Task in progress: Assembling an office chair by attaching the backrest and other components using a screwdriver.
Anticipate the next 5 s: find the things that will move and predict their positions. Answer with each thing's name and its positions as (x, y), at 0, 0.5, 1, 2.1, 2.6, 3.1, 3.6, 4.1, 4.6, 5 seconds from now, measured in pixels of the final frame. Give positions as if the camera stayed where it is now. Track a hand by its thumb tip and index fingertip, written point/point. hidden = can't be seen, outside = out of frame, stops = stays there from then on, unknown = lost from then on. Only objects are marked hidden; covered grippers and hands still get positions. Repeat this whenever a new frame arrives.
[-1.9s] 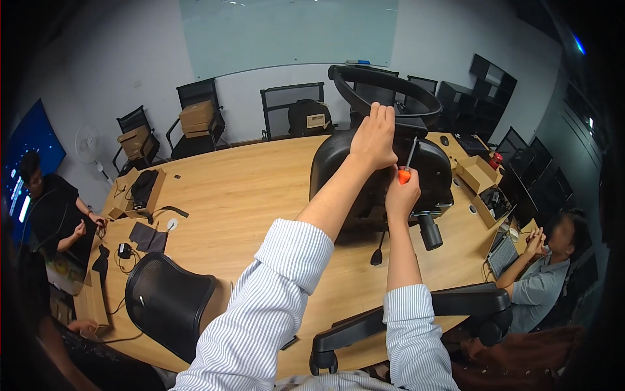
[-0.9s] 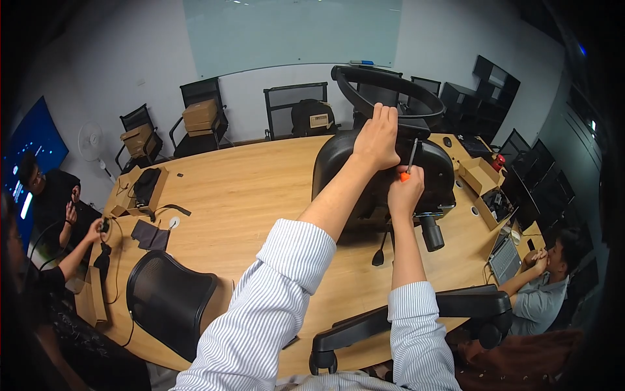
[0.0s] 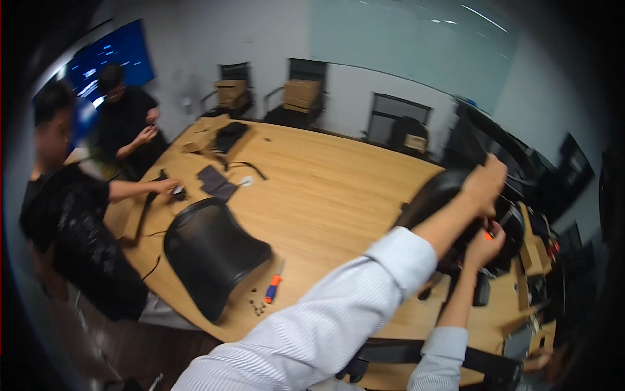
black loop armrest: (496, 152) (496, 153) (494, 150) (495, 152) (495, 152) (495, 151) (496, 153) (495, 152) (492, 155) (483, 148)
orange and blue screwdriver: (488, 236) (482, 233) (480, 231) (480, 233) (482, 234) (480, 232) (482, 233) (482, 233) (477, 243) (474, 248)
left hand: (487, 210)/(496, 171) (481, 195)/(492, 169) (479, 194)/(490, 168) (479, 195)/(491, 168) (479, 194)/(491, 168) (479, 193)/(491, 168) (479, 195)/(492, 169) (480, 194)/(492, 169) (480, 200)/(490, 163) (494, 204)/(490, 167)
right hand: (485, 220)/(489, 223) (480, 216)/(483, 221) (475, 219)/(475, 224) (477, 215)/(478, 225) (480, 215)/(484, 220) stops

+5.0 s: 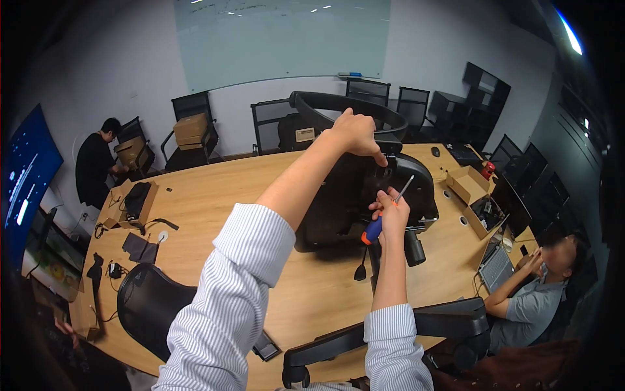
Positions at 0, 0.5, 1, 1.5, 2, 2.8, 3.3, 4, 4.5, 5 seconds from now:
black loop armrest: (350, 117) (228, 121) (134, 294) (208, 349) (241, 347) (223, 333) (235, 329) (230, 324) (226, 318) (217, 295)
orange and blue screwdriver: (384, 215) (301, 230) (222, 290) (230, 283) (259, 318) (235, 300) (237, 300) (241, 300) (239, 316) (230, 301)
black mesh backrest: (156, 308) (156, 308) (156, 308) (156, 308) (156, 308) (156, 308) (133, 313) (137, 284) (144, 280) (144, 280)
left hand: (382, 167)/(366, 132) (244, 200)/(228, 152) (166, 349)/(144, 324) outside/(224, 380) outside/(248, 376) (219, 368)/(217, 350) (183, 352)/(189, 345) (170, 305)/(174, 298) (212, 329)/(211, 323) (197, 303)/(199, 300)
right hand: (380, 191)/(386, 186) (270, 213)/(273, 209) (205, 303)/(205, 298) (217, 295)/(220, 295) (258, 329)/(262, 327) (232, 310)/(234, 307) (233, 307)/(236, 304) (235, 307)/(237, 306) (227, 311)/(233, 315) (219, 302)/(228, 299)

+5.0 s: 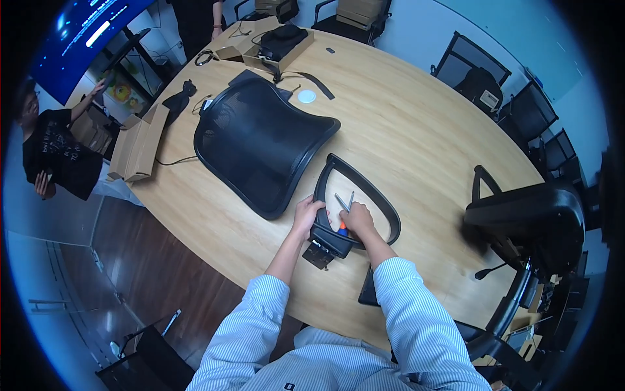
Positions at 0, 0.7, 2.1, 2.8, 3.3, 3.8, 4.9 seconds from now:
black loop armrest: (353, 207) (343, 191) (379, 214) stops
orange and blue screwdriver: (353, 217) (343, 200) (452, 348) (443, 351) (434, 376) (582, 272) (579, 241)
black office chair seat with wheeled base: (525, 233) (525, 233) (530, 236) (542, 247) (533, 238) (512, 210) (546, 252)
left hand: (323, 204)/(326, 201) (311, 180)/(314, 185) (483, 213)/(495, 186) (535, 211)/(551, 183) (492, 215)/(499, 185) (449, 200)/(452, 183) (501, 181)/(516, 170)
right hand: (341, 212)/(352, 212) (340, 185)/(341, 176) (449, 341)/(465, 343) (452, 333)/(472, 336) (453, 361)/(456, 358) (564, 285)/(583, 253) (565, 256)/(579, 231)

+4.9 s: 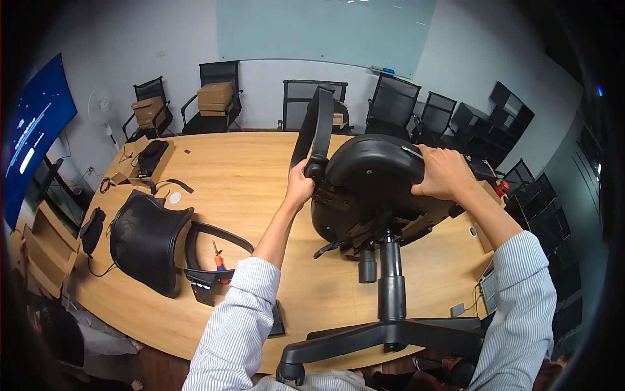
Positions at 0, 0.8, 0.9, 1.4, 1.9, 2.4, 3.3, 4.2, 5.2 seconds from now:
orange and blue screwdriver: (430, 161) (466, 204) (467, 205) (457, 253) (405, 220) (406, 238) (415, 241) (409, 235) (419, 215)
black office chair seat with wheeled base: (381, 203) (413, 216) (414, 217) (418, 226) stops
left hand: (312, 182)/(322, 164) (367, 165)/(369, 154) (365, 169)/(368, 156) (394, 219)/(389, 219) (391, 188)/(397, 188) (400, 200)/(405, 198) (403, 208)/(411, 204) (401, 204)/(410, 207) (414, 199)/(417, 211)
right hand: (420, 188)/(424, 154) (450, 215)/(458, 190) (451, 215)/(460, 191) (449, 219)/(443, 234) (406, 223)/(408, 236) (406, 250)/(412, 247) (414, 256)/(423, 250) (399, 253)/(415, 240) (416, 236)/(425, 216)

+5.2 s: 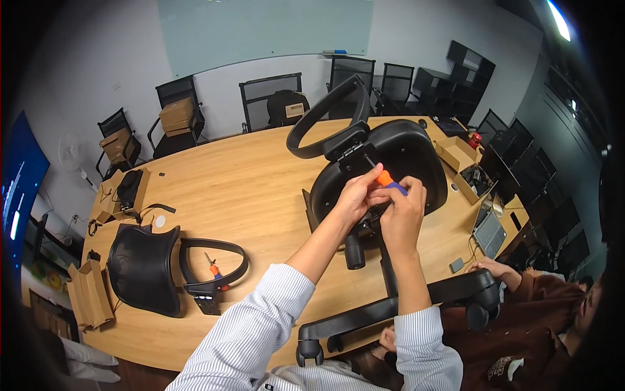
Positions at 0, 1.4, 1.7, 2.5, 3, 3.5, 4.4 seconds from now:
orange and blue screwdriver: (386, 179) (383, 185) (383, 187) (389, 183) (388, 187) (387, 191) (390, 205)
left hand: (379, 165)/(385, 176) (374, 168)/(378, 172) (374, 167)/(381, 168) (364, 152)/(372, 157) (367, 156)/(371, 156) (362, 154)/(368, 157) (255, 315)/(251, 313)
right hand: (388, 199)/(391, 178) (385, 205)/(397, 188) (389, 197)/(396, 197) (395, 195)/(412, 180) (400, 196)/(406, 194) (393, 210)/(402, 197) (405, 212)/(403, 211)

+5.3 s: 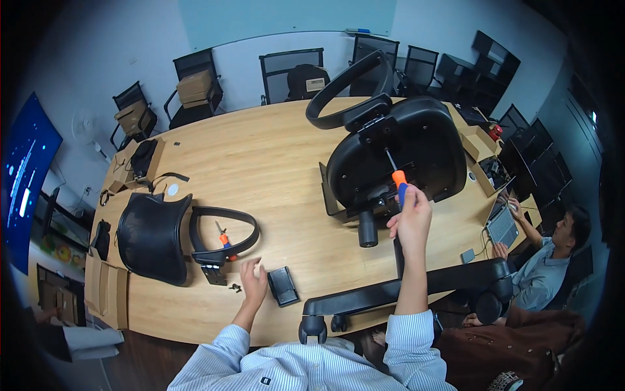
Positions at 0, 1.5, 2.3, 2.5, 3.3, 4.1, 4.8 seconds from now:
left hand: (265, 266)/(262, 259) (390, 159)/(393, 160) (389, 159)/(394, 159) (390, 156)/(394, 157) (390, 155)/(393, 157) (387, 155)/(390, 156) (386, 147)/(391, 153)
right hand: (410, 188)/(405, 187) (398, 201)/(415, 185) (404, 201)/(410, 198) (404, 202)/(411, 189) (398, 206)/(411, 190) (402, 199)/(410, 196) (407, 195)/(416, 191)

